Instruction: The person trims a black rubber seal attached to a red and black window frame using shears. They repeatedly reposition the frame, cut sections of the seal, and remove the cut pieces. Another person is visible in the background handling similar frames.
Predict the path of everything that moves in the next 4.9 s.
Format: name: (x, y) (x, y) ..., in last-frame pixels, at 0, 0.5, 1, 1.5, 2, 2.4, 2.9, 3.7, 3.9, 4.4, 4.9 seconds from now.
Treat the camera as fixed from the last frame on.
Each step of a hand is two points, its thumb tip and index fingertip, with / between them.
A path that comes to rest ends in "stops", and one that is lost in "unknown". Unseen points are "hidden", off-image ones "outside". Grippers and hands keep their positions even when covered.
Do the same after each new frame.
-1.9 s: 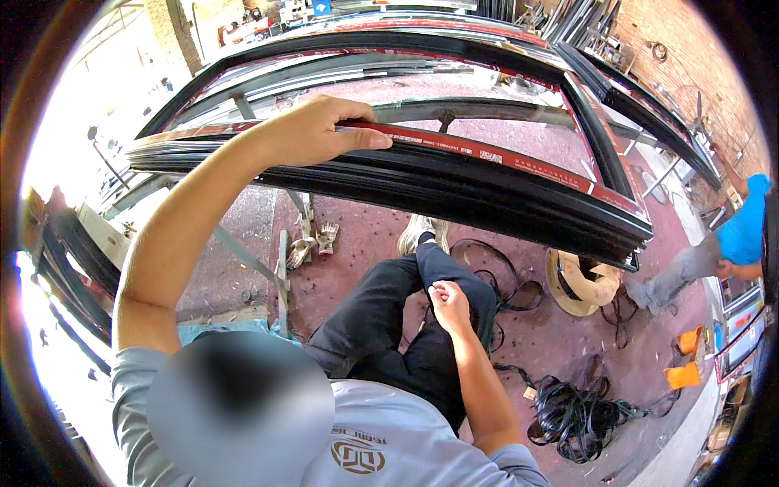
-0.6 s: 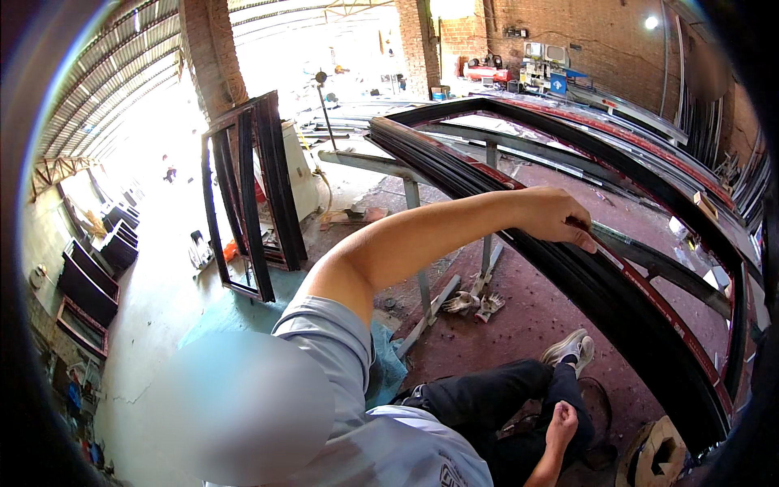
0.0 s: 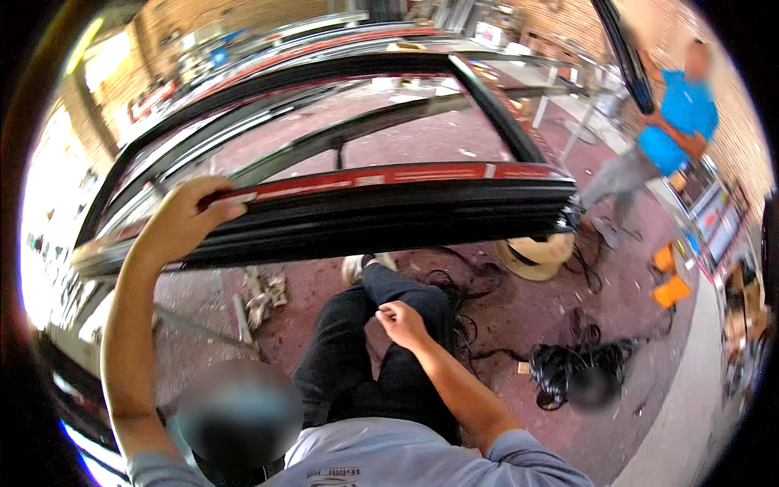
left hand: (241, 207)/(231, 195) (216, 209)/(210, 197) (234, 206)/(223, 200) (223, 211)/(214, 205) (203, 214)/(197, 209) (218, 213)/(203, 203) (203, 217)/(192, 207) (187, 216)/(182, 202) (171, 223)/(164, 222) (157, 228)/(155, 218) (152, 230)/(146, 219)

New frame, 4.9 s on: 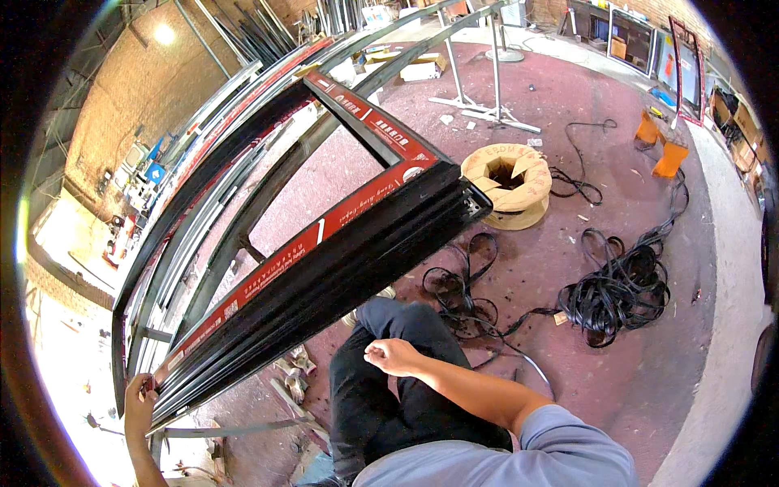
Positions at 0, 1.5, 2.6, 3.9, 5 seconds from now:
red and black window frame: (274, 274) (285, 286) (262, 304) (254, 321) (250, 304)
left hand: (157, 391)/(150, 383) (206, 379)/(174, 351) (172, 403)/(156, 373) (169, 403)/(157, 373) (175, 396)/(160, 369)
right hand: (366, 357)/(370, 353) (376, 360)/(377, 353) (383, 360)/(386, 360) (343, 347)/(331, 333) (409, 275)/(397, 258)

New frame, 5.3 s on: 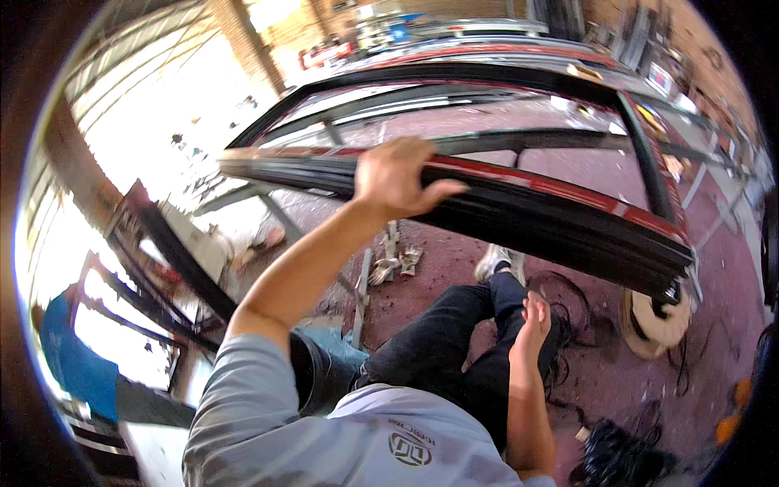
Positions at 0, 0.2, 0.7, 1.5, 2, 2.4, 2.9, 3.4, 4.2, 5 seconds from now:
red and black window frame: (469, 177) (444, 170) stops
left hand: (462, 192)/(429, 152) (506, 194)/(455, 156) (490, 189)/(462, 152) (357, 168)/(349, 160) (335, 168)/(330, 163) (326, 169)/(324, 162) (316, 172)/(315, 161) (306, 173)/(308, 162) (286, 173)/(286, 167) (293, 172)/(289, 163)
right hand: (534, 297)/(530, 293) (488, 317)/(486, 320) stops

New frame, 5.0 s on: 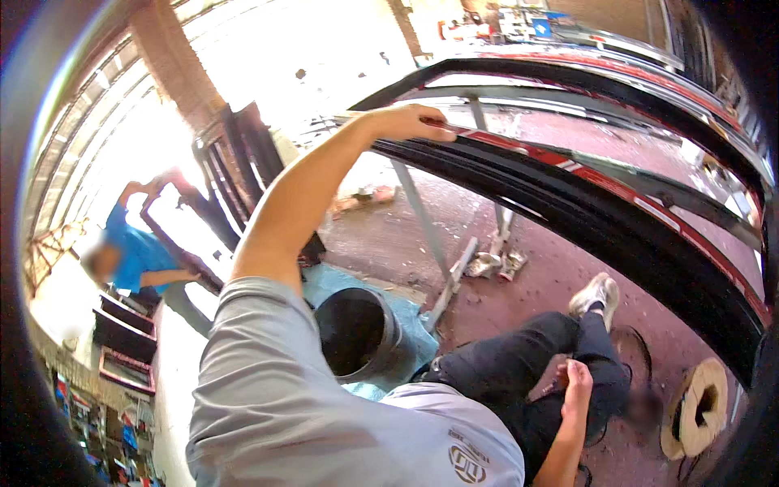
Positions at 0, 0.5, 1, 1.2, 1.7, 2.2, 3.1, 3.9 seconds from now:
red and black window frame: (566, 177) (566, 177) (566, 177) (566, 177) (566, 177) (566, 177) (566, 177) (592, 193)
left hand: (453, 139)/(447, 128) (427, 133)/(423, 121) (466, 141)/(459, 132) (431, 134)/(429, 125) (442, 135)/(438, 124) (444, 135)/(444, 123) (425, 130)/(423, 122) (373, 115)/(372, 116)

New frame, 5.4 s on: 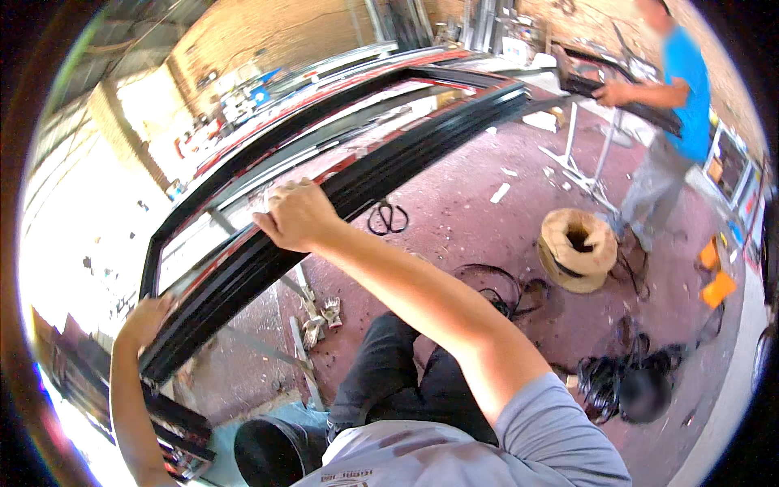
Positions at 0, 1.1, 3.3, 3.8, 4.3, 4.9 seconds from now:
red and black window frame: (329, 183) (331, 223) (383, 238) (392, 247) (453, 211) (453, 211)
left hand: (170, 303)/(163, 311) (177, 268)/(195, 283) (491, 309)/(442, 276) (485, 316)/(451, 273) (469, 376)/(463, 326) (416, 379)/(419, 376)
right hand: (256, 218)/(280, 214) (331, 197)/(360, 216) unknown

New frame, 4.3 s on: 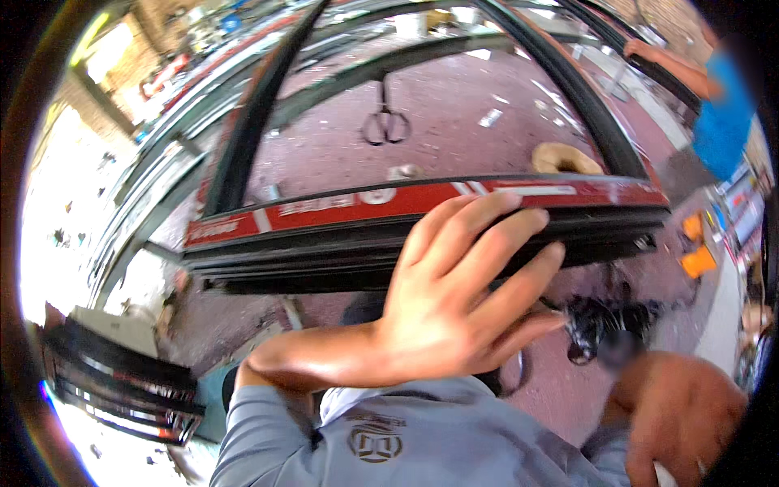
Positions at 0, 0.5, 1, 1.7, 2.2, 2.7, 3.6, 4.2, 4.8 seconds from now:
black rubber seal strip: (513, 315) (513, 315) (513, 315) (513, 315) (518, 333) (510, 344) (569, 332) (567, 288) (523, 300)
left hand: (541, 317)/(547, 255) (439, 313)/(445, 309) (343, 293)/(341, 285) (370, 292)/(364, 275) (378, 291)/(374, 273) (395, 294)/(393, 277) (540, 362)/(551, 344) (487, 301)/(481, 301) (457, 306)/(451, 288)

